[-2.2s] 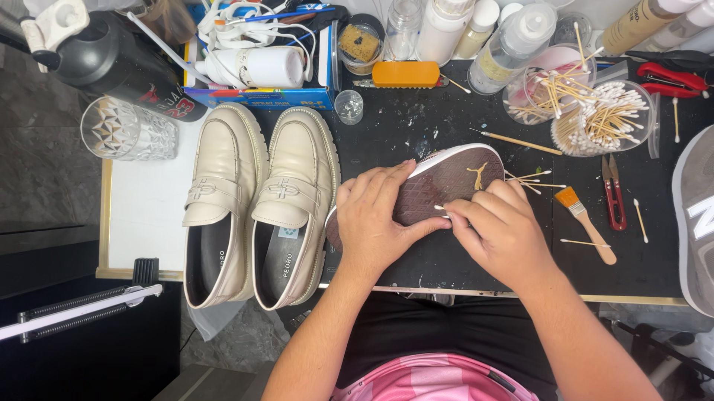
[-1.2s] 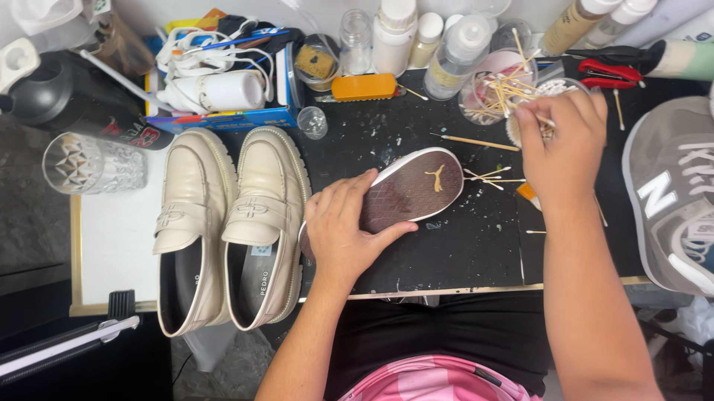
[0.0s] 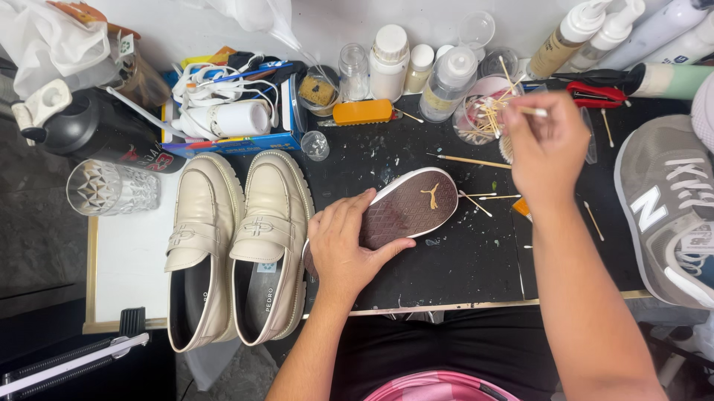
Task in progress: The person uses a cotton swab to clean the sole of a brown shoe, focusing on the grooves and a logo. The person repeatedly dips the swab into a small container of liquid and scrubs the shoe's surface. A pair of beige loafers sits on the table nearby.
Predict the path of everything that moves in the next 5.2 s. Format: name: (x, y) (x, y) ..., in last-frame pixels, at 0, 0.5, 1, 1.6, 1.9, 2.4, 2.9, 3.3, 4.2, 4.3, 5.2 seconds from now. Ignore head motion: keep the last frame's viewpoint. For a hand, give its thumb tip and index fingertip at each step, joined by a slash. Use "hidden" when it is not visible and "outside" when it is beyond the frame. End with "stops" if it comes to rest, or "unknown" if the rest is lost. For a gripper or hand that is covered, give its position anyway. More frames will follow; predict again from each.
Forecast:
wooden cotton swab: (521, 108) (495, 59) (494, 91) (426, 229) (422, 229) (422, 228) (414, 228) (418, 236) (420, 231) (419, 228) (468, 182)
right hand: (510, 110)/(515, 105) (495, 57)/(495, 61) (483, 90)/(486, 91) (424, 234)/(434, 231) (419, 233)/(431, 231) (419, 232)/(432, 231) (412, 232)/(422, 230) (418, 239)/(430, 239) (419, 232)/(430, 233) (417, 228)/(429, 230) (465, 177)/(476, 183)

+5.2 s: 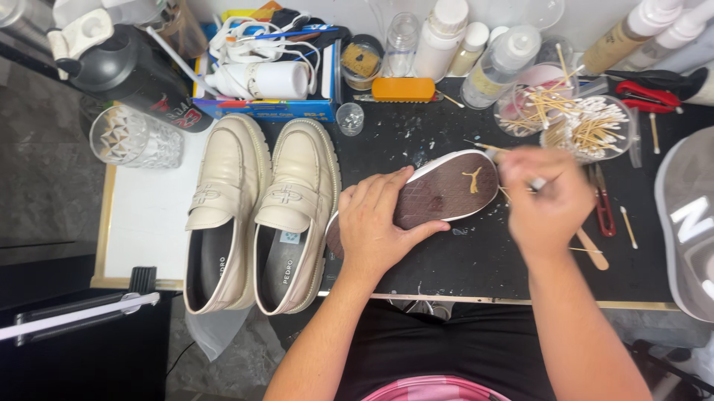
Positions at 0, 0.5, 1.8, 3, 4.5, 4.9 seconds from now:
wooden cotton swab: (518, 169) (550, 47) (549, 21) (556, 25) (560, 14) (476, 162)
left hand: (446, 229)/(408, 170) (449, 228)/(409, 169) (450, 227)/(411, 169) (457, 217)/(416, 161) (454, 216)/(412, 158) (453, 215)/(412, 154)
right hand: (510, 165)/(522, 173) (546, 45)/(559, 48) (520, 35)/(532, 16) (524, 37)/(535, 14) (558, 13)/(559, 3) (482, 168)/(484, 157)

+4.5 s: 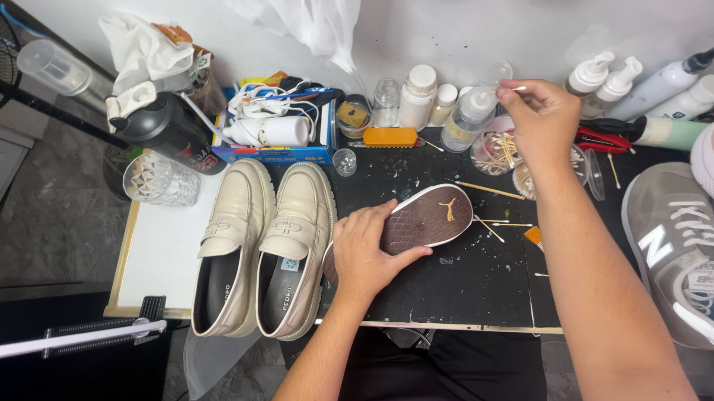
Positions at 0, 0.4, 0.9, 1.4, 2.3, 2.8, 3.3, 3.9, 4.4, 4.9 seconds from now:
wooden cotton swab: (505, 90) (447, 206) (430, 213) (431, 223) (427, 222) (428, 214) (423, 214) (420, 199) (436, 231) (441, 234)
right hand: (504, 90)/(504, 83) (452, 211)/(453, 202) (446, 221)/(430, 213) (449, 228)/(431, 221) (448, 225)/(428, 219) (442, 224)/(420, 214) (436, 222)/(419, 214) (440, 213)/(422, 205) (461, 233)/(431, 226) (464, 238)/(435, 231)

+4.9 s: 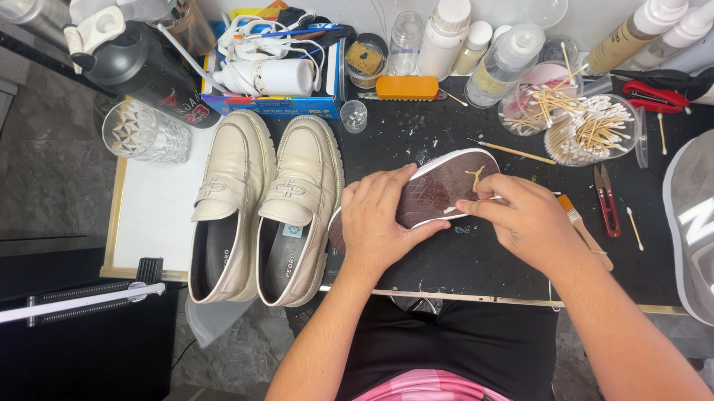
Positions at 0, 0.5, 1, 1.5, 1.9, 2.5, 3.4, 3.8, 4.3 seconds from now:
wooden cotton swab: (462, 206) (467, 208) (440, 214) (443, 214) (454, 206) (449, 208) (452, 223) (444, 225) (445, 229)
right hand: (487, 211)/(456, 202) (479, 220)/(453, 208) (456, 234)/(440, 216) (466, 230)/(446, 214) (468, 220)/(455, 204) (459, 221)/(450, 208) (440, 215)/(445, 204) (439, 221)/(443, 206) (438, 224)/(442, 209)

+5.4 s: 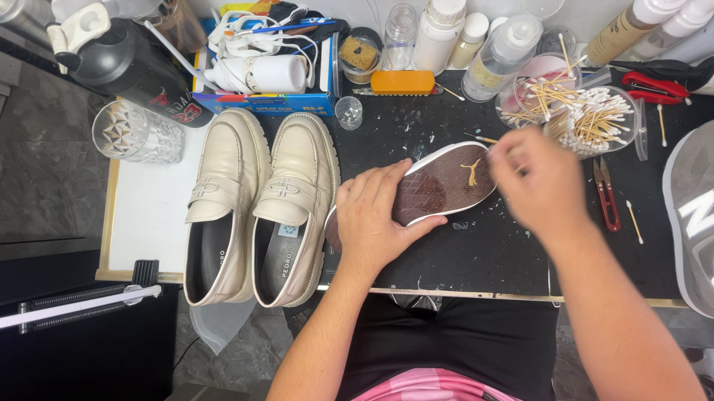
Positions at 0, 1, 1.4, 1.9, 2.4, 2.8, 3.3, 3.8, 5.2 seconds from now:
wooden cotton swab: (515, 167) hidden hidden hidden hidden (560, 202) (551, 29) (544, 45) (454, 215)
left hand: (443, 221)/(406, 162) (447, 224)/(417, 160) (454, 233)/(423, 167) (447, 217)/(424, 168) (427, 182)/(422, 169) (413, 179)/(416, 173) (406, 178)/(409, 179) (406, 177)/(409, 177) (402, 175)/(406, 177)
right hand: (495, 155)/(502, 152) (518, 218)/(512, 218) (511, 213)/(508, 215) (509, 216)/(507, 214) (516, 207)/(504, 203) (550, 188)/(552, 179) (554, 29)/(564, 29) (548, 52)/(550, 53) (465, 222)/(467, 214)

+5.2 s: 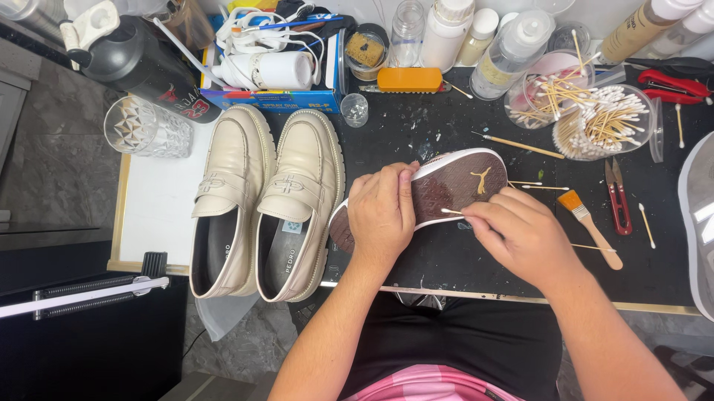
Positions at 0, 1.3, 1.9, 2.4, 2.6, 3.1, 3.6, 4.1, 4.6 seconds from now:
wooden cotton swab: (460, 213) (455, 214) (463, 207) (458, 213) (454, 213) (465, 211) (460, 181) (471, 189) (517, 225)
left hand: (406, 171)/(410, 173) (406, 168)/(410, 171) (405, 168)/(409, 171) (408, 169)/(410, 170) (407, 169)/(412, 172) (409, 171)/(412, 172) (411, 175)/(411, 180) (408, 172)/(411, 178) (440, 193)/(423, 154)
right hand: (471, 220)/(472, 211) (469, 218)/(470, 207) (477, 211)/(475, 201) (471, 222)/(470, 211) (468, 223)/(466, 212) (474, 220)/(474, 213) (464, 187)/(466, 180) (473, 195)/(475, 189) (515, 230)/(520, 224)

